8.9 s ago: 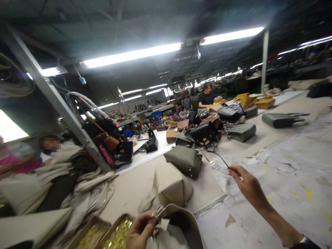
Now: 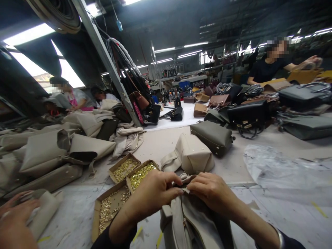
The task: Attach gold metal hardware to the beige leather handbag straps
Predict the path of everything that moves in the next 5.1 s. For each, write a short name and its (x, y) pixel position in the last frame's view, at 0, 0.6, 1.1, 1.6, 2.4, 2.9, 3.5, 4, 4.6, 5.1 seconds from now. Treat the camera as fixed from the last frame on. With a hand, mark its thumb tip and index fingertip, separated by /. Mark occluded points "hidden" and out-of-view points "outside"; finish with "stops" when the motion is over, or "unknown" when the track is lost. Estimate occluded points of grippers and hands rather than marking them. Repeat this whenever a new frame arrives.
beige leather handbag with strap: (191, 221) (191, 218) (192, 215) (193, 214) (182, 213) (199, 202) (213, 222) (214, 222) (213, 222) (210, 225)
left hand: (183, 193)/(182, 190) (177, 187)/(180, 180) (181, 185)/(184, 176) (182, 180)/(184, 177) (189, 180)/(189, 177) unknown
right hand: (190, 190)/(189, 192) (191, 189)/(186, 190) (195, 187)/(187, 187) (198, 187)/(190, 186) (184, 230)/(187, 217) outside (204, 187)/(207, 193) (206, 185)/(204, 187) (209, 183)/(207, 187) (211, 185)/(210, 190)

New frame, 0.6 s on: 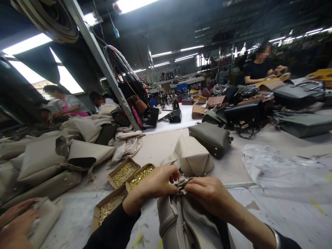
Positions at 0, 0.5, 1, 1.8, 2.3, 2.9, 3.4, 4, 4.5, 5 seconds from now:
beige leather handbag with strap: (189, 221) (191, 219) (192, 218) (180, 217) (198, 205) (212, 225) (212, 225) (211, 225) (209, 228) (206, 229)
left hand: (176, 190)/(179, 183) (179, 188)/(183, 179) (180, 183)/(182, 180) (187, 183)/(187, 180) unknown
right hand: (189, 192)/(185, 193) (194, 190)/(186, 191) (196, 190)/(188, 189) (183, 234)/(185, 221) outside (202, 189)/(205, 196) (205, 187)/(203, 189) (207, 185)/(205, 189) (210, 187)/(209, 192) (200, 189)/(199, 195)

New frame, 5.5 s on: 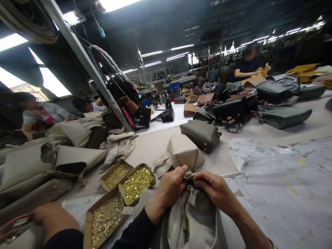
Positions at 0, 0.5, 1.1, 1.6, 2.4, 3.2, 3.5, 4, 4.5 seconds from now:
beige leather handbag with strap: (193, 218) (195, 219) (195, 222) (186, 227) (176, 227) (178, 227) stops
left hand: (182, 181)/(187, 170) (188, 182)/(194, 171) (189, 176)/(192, 172) (180, 178)/(181, 178) (178, 183)/(181, 182) stops
right hand: (196, 182)/(194, 184) (199, 182)/(196, 184) (200, 183)/(199, 188) (187, 187)/(185, 194) (184, 188)/(179, 192) (185, 190)/(180, 191) stops

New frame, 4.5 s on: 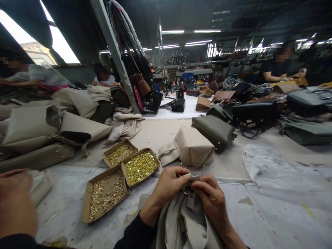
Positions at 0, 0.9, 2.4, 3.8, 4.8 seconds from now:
beige leather handbag with strap: (187, 223) (187, 222) (195, 223) (194, 220) (193, 203)
left hand: (191, 178)/(193, 177) (191, 178)/(193, 178) (187, 179)/(193, 171) (188, 181)/(194, 178) (188, 186)/(190, 180)
right hand: (197, 185)/(193, 187) (195, 184)/(192, 187) (197, 179)/(192, 176) (191, 179)/(194, 182) (196, 182)/(192, 179)

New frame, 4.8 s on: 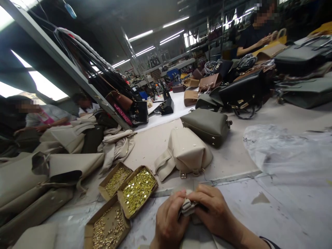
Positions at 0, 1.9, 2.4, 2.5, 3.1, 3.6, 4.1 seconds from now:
beige leather handbag with strap: (193, 234) hidden hidden hidden outside outside outside
small gold rivet: hidden hidden hidden hidden (102, 210) outside hidden
right hand: (193, 201)/(186, 200) (115, 240)/(117, 241) (114, 241)/(117, 243) (112, 243)/(114, 245) (101, 216)/(106, 216) outside outside

